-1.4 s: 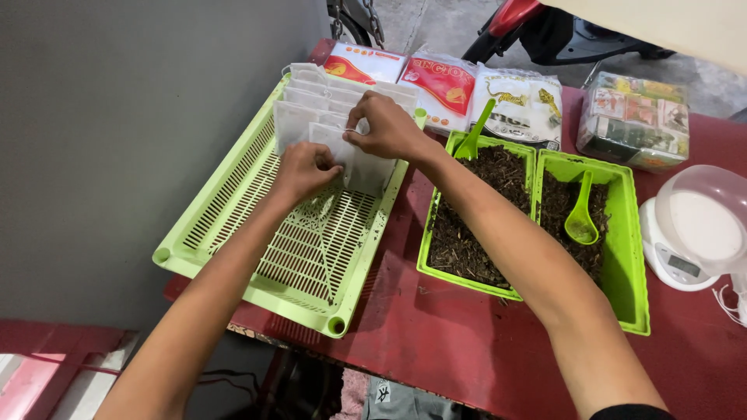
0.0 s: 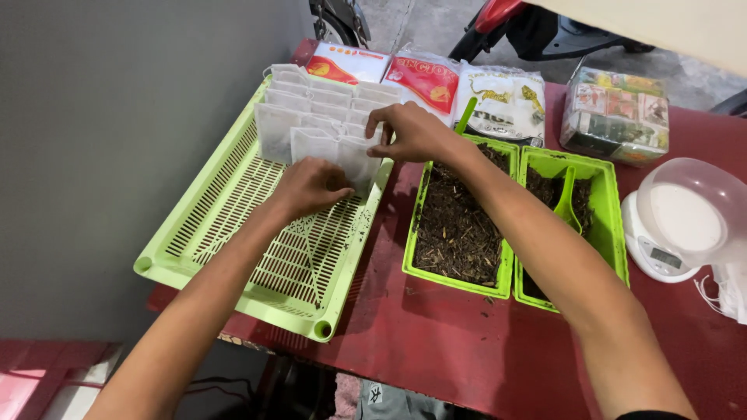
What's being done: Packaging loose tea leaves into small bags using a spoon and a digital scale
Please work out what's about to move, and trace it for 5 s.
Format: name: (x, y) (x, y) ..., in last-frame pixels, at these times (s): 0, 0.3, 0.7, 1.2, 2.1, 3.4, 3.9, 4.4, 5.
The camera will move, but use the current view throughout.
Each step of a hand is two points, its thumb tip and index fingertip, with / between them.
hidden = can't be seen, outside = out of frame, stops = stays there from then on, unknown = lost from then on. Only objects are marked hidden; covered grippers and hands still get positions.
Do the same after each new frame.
empty white drawstring tea bag: hidden hidden hidden hidden outside outside outside outside (716, 156)
left hand: (351, 193)/(344, 193) (352, 155)/(323, 168) (449, 128)/(436, 151) (575, 170)/(571, 174) (743, 286)/outside outside outside outside/(718, 198) (685, 152)/(668, 143)
right hand: (371, 152)/(369, 139) (402, 136)/(415, 141) (496, 149)/(480, 144) (622, 211)/(619, 213) outside outside outside outside (713, 160)/(729, 162)

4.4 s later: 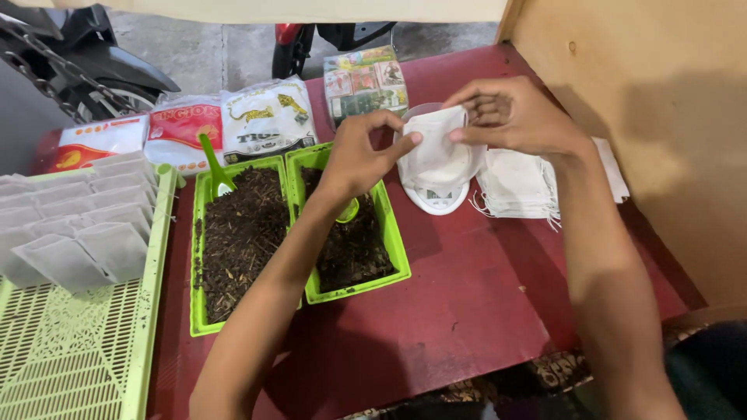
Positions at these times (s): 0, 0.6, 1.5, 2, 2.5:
empty white drawstring tea bag: (435, 140) (357, 120) (323, 138) (305, 140) (305, 156)
left hand: (422, 136)/(405, 144) (334, 126)/(314, 126) (318, 129)/(310, 119) (286, 131)/(290, 123) (308, 161)/(309, 124)
right hand: (450, 142)/(443, 113) (367, 120)/(379, 118) (331, 127)/(325, 117) (330, 137)/(325, 120) (329, 160)/(319, 149)

